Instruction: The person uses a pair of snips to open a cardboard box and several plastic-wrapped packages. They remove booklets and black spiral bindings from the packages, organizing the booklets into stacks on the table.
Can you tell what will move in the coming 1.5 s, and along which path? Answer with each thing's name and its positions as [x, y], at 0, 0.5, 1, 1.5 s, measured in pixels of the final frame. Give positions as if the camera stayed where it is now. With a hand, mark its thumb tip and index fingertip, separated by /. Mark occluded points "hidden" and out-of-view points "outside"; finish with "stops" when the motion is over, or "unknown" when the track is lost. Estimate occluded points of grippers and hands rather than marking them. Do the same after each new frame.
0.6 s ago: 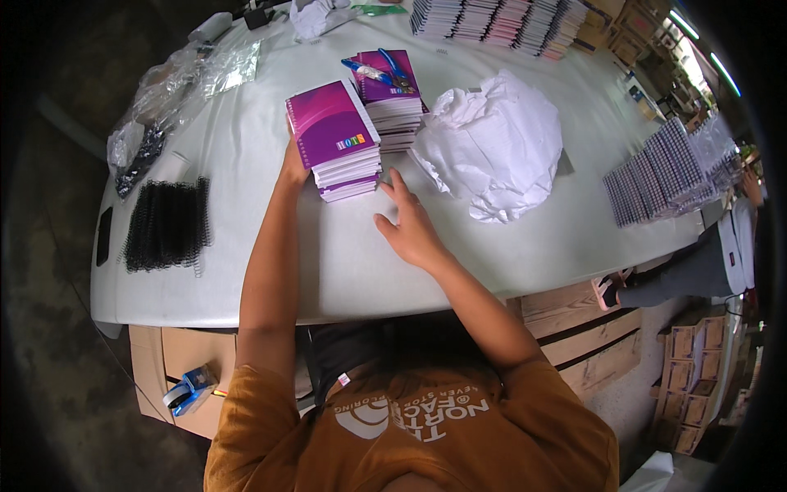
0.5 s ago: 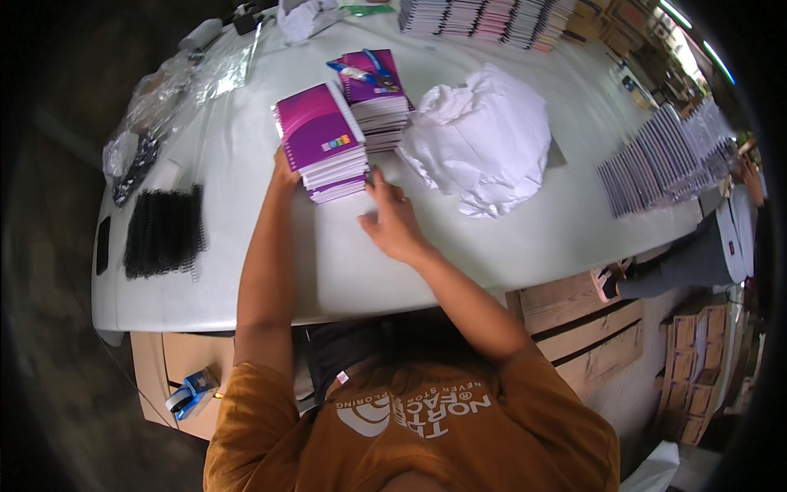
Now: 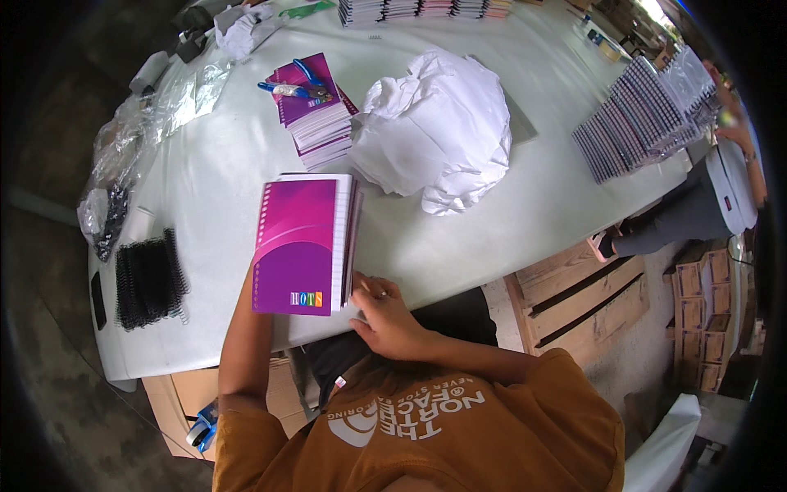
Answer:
stack of purple booklets: [305, 244] [364, 251] [375, 207] [368, 209]
left hand: [283, 197]/[318, 191] [256, 280]/[255, 210] [432, 280]/[414, 227] [411, 277]/[402, 230]
right hand: [355, 319]/[351, 270] [345, 322]/[332, 304] [362, 306]/[349, 292] [421, 275]/[464, 193]

